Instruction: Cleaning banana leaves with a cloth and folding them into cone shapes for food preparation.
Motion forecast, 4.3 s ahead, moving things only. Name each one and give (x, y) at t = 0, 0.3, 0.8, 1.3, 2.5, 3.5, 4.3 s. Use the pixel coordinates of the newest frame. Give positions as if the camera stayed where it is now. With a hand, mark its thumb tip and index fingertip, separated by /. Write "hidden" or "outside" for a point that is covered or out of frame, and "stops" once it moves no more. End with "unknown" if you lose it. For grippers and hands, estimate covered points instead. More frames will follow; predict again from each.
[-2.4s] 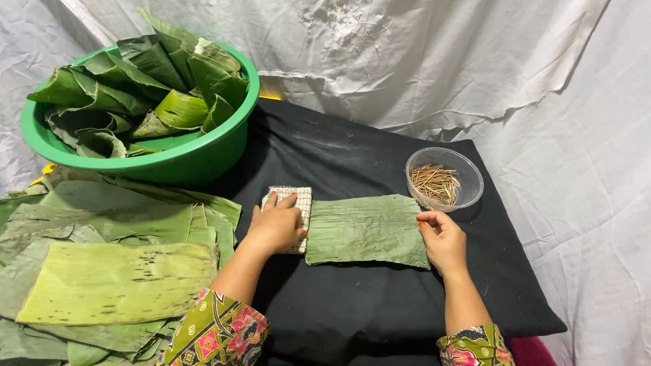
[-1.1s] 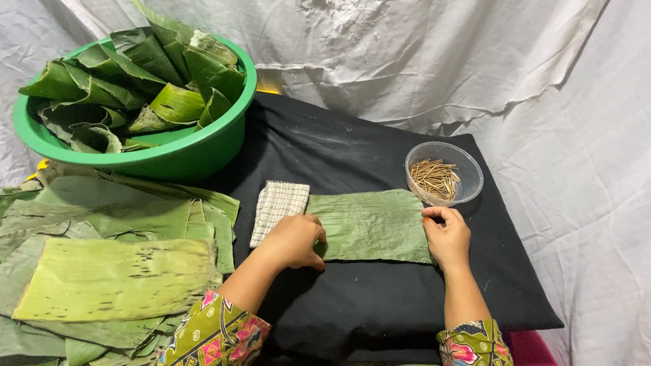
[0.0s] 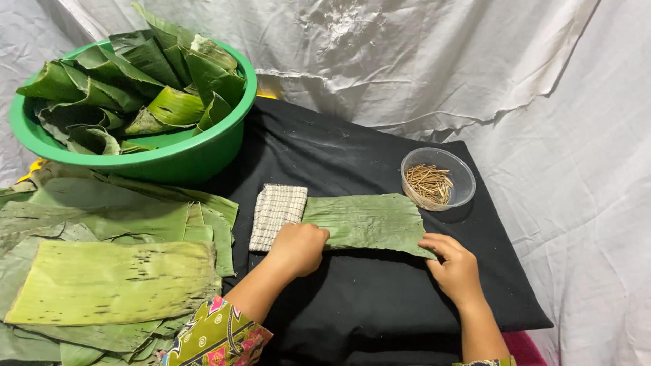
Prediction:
dark green rectangular banana leaf piece: (364, 223) (370, 225) (389, 227) (399, 229) (347, 233) (357, 234) (357, 232)
white checkered cloth: (278, 215) (278, 215) (278, 215) (278, 215) (278, 215) (271, 241) (251, 180)
left hand: (311, 248)/(312, 246) (311, 240)/(313, 235) (321, 222)/(324, 217) (321, 217)/(326, 208) (302, 204)/(306, 198) (292, 231)/(283, 204) (259, 183)/(247, 167)
right hand: (431, 261)/(421, 242) (436, 259)/(429, 246) (454, 250)/(451, 238) (476, 237)/(476, 230) (400, 229)/(399, 216) (408, 224)/(407, 214) (408, 224)/(408, 215)

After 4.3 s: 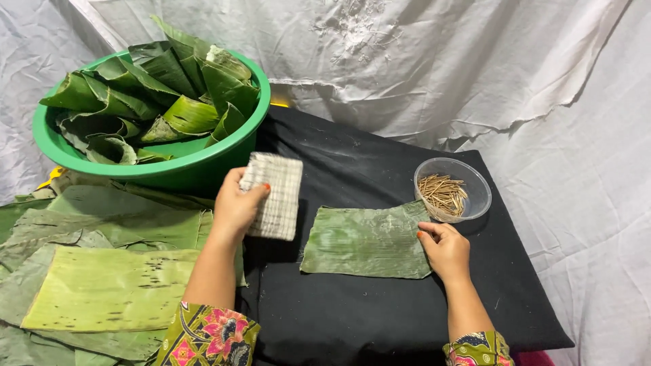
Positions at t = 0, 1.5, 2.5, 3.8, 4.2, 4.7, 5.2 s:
dark green rectangular banana leaf piece: (367, 242) (376, 242) (385, 241) (377, 241) (367, 240) (382, 242) (368, 239)
white checkered cloth: (272, 196) (354, 227) (358, 226) (347, 227) (332, 224) (353, 229) (339, 226)
left hand: (272, 189)/(260, 173) (366, 257)/(362, 246) (370, 261)/(372, 228) (367, 258)/(369, 231) (347, 254)/(348, 229) (367, 262)/(372, 237) (352, 260)/(354, 233)

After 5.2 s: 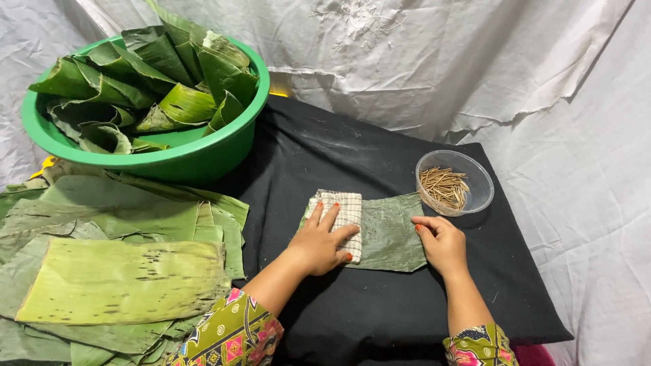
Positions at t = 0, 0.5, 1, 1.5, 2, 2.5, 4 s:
dark green rectangular banana leaf piece: (368, 234) (365, 234) (386, 233) (366, 233) (380, 235) (371, 234) (364, 232)
white checkered cloth: (340, 221) (325, 216) (354, 222) (333, 214) (350, 222) (343, 218) (331, 213)
left hand: (352, 255)/(354, 228) (336, 253)/(336, 226) (373, 264)/(376, 230) (348, 250)/(349, 230) (371, 267)/(364, 234) (363, 250)/(351, 236) (325, 242)/(333, 230)

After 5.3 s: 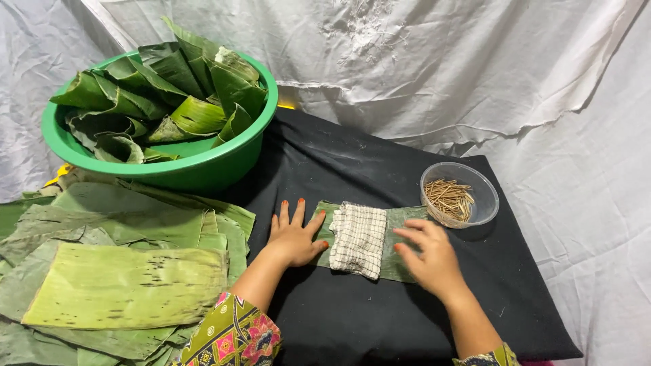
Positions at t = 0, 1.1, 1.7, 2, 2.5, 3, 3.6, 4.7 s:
dark green rectangular banana leaf piece: (390, 242) (356, 231) (390, 216) (375, 223) (350, 235) (342, 235) (398, 217) (398, 216)
white checkered cloth: (358, 240) (381, 216) (345, 226) (350, 226) (374, 219) (366, 220) (350, 222) (349, 223)
right hand: (398, 246)/(394, 233) (386, 232)/(387, 203) (342, 257)/(336, 225) (345, 254)/(342, 224) (368, 243)/(368, 214) (360, 247)/(358, 214) (349, 250)/(345, 217) (349, 249)/(355, 220)

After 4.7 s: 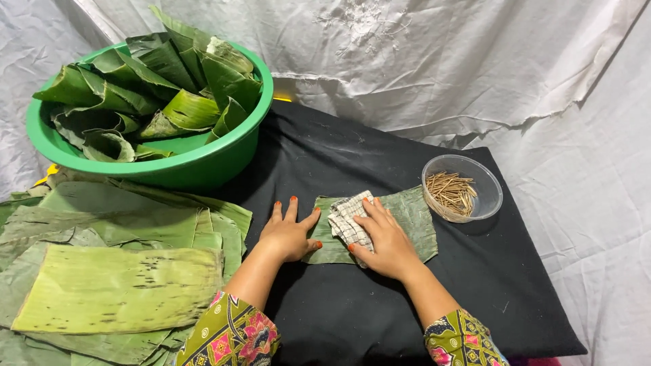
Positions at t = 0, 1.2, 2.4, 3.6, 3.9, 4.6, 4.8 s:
dark green rectangular banana leaf piece: (400, 213) (406, 216) (407, 215) (405, 213) (401, 213) (347, 233) (401, 213)
white checkered cloth: (350, 221) (355, 214) (356, 214) (354, 214) (349, 218) (369, 214) (347, 221)
right hand: (350, 248)/(355, 217) (358, 241)/(347, 218) (362, 238)/(352, 216) (361, 239)/(352, 213) (358, 242)/(347, 220) (373, 237)/(374, 216) (348, 251)/(341, 220)

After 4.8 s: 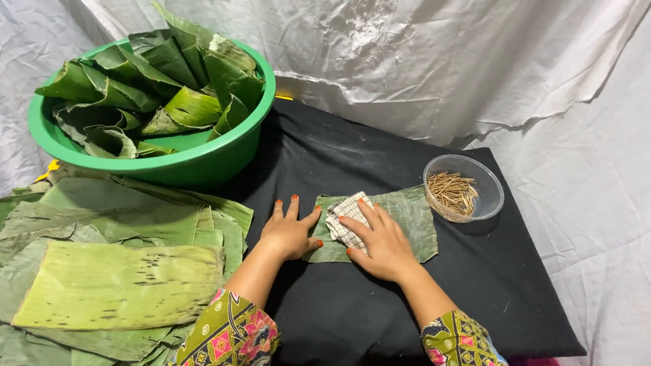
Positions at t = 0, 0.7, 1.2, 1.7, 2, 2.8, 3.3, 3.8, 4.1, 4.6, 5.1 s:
dark green rectangular banana leaf piece: (402, 213) (348, 232) (362, 229) (403, 216) (360, 230) (409, 218) (352, 232) (355, 231) (401, 217) (359, 231) (411, 218)
white checkered cloth: (348, 221) (368, 212) (389, 206) (350, 217) (381, 207) (346, 221) (371, 212) (376, 210) (347, 221) (378, 208) (358, 214)
right hand: (349, 251)/(342, 220) (367, 233)/(364, 210) (390, 226)/(384, 204) (354, 241)/(346, 213) (382, 228)/(380, 204) (351, 246)/(343, 217) (372, 233)/(370, 206) (375, 230)/(375, 205) (349, 250)/(343, 219) (380, 229)/(378, 205) (362, 240)/(357, 212)

